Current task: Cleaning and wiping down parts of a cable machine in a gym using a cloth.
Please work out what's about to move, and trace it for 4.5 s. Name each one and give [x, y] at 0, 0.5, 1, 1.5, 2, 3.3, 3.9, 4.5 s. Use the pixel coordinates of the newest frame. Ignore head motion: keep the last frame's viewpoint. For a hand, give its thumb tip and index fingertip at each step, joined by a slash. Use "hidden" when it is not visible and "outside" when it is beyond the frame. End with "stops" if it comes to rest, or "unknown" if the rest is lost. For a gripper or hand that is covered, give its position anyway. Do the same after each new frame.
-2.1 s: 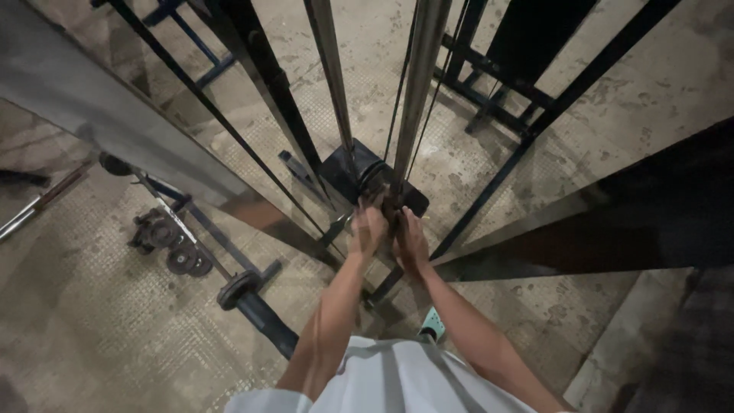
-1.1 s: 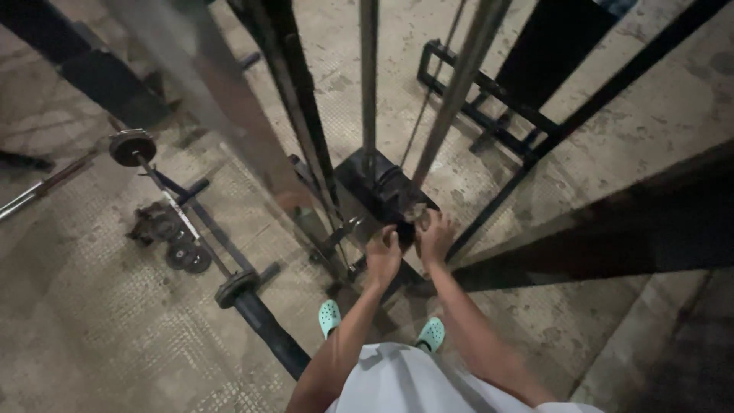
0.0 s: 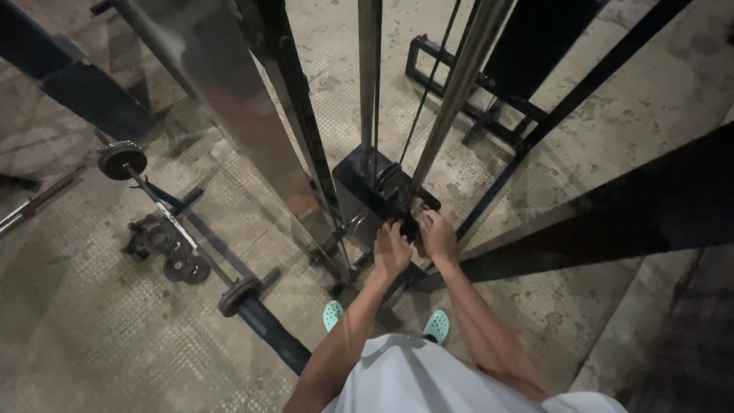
brown cleaning cloth: [420, 212] [417, 207] [385, 231] [409, 252] [423, 252] [684, 276] [673, 281] outside
left hand: [402, 237]/[398, 221] [390, 246]/[386, 228] [384, 234]/[381, 231] [413, 247]/[402, 237] [425, 257]/[416, 242] [712, 275]/[710, 226] [691, 260]/[637, 222] outside
right hand: [417, 215]/[424, 211] [421, 186]/[424, 179] [388, 237]/[386, 233] [428, 241]/[407, 238] [434, 248]/[428, 243] outside/[716, 226] outside outside

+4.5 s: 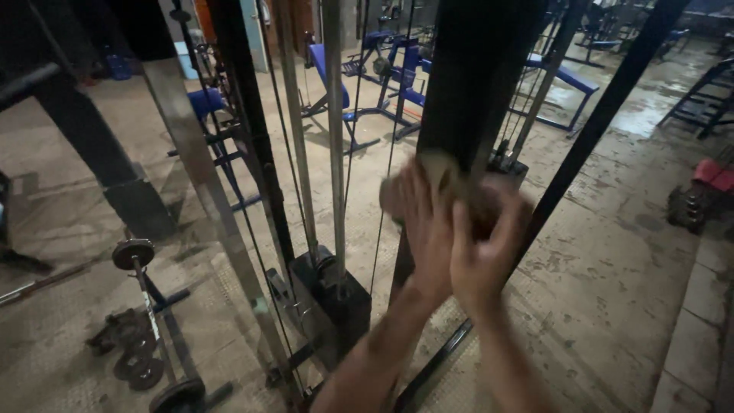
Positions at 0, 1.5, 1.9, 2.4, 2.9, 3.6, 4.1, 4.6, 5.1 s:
brown cleaning cloth: [442, 189] [418, 283] [426, 232] [406, 346] [401, 340] [408, 333] [413, 351] [456, 230] [422, 294]
left hand: [470, 208]/[441, 171] [439, 289]/[429, 268] [452, 255]/[418, 222] [419, 366]/[405, 346] [414, 352]/[402, 344] [419, 333]/[399, 315] [426, 360]/[399, 338] [456, 267]/[451, 238] [430, 349]/[412, 314]
right hand: [458, 204]/[486, 185] [422, 289]/[441, 280] [432, 254]/[457, 243] [406, 351]/[420, 342] [408, 343]/[414, 339] [427, 346]/[430, 334] [428, 356]/[429, 341] [468, 233]/[487, 218] [418, 301]/[437, 274]

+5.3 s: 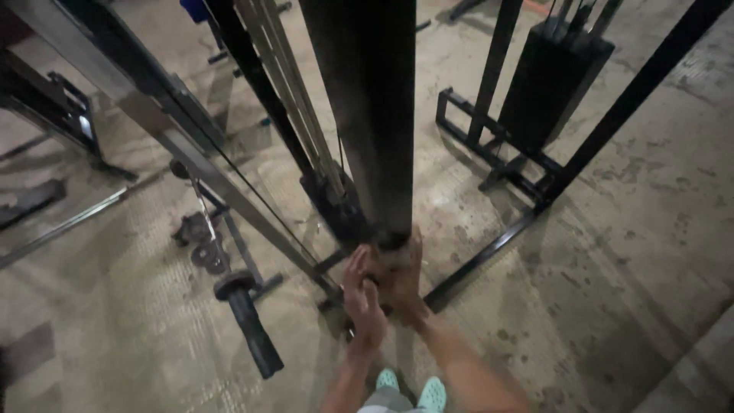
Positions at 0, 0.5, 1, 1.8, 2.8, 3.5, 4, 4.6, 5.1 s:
brown cleaning cloth: [392, 255] [402, 209] [390, 235] [404, 196] [395, 268] [404, 187] [373, 196] [335, 155] [348, 161]
left hand: [368, 281]/[362, 249] [354, 264]/[348, 239] [385, 246]/[376, 236] [416, 232]/[400, 232] [413, 226]/[398, 226] [362, 237]/[358, 232] [384, 188]/[376, 167] [373, 202]/[358, 177] [377, 205]/[360, 191]
right hand: [388, 254]/[388, 243] [422, 191]/[393, 189] [385, 235]/[381, 216] [427, 187]/[384, 178] [395, 250]/[382, 265] [407, 181]/[397, 190] [366, 210]/[356, 190] [339, 167]/[326, 155] [356, 183]/[340, 169]

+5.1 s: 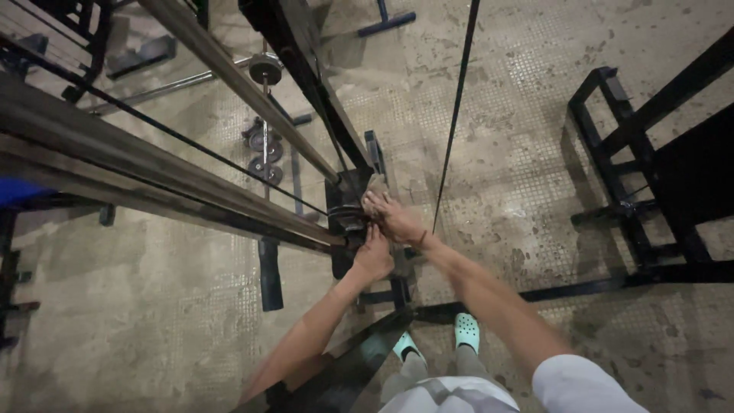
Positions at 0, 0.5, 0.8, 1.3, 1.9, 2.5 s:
brown cleaning cloth: [376, 192] [364, 175] [373, 188] [386, 251] [382, 365] [326, 385]
left hand: [388, 256]/[379, 229] [399, 257]/[387, 227] [390, 257]/[384, 236] [378, 278]/[375, 274] [331, 319]/[338, 319] [321, 353]/[327, 358]
right hand: [375, 221]/[361, 200] [367, 192]/[355, 173] [374, 212]/[363, 196] [386, 257]/[382, 247] [394, 354]/[380, 343] [331, 388]/[333, 377]

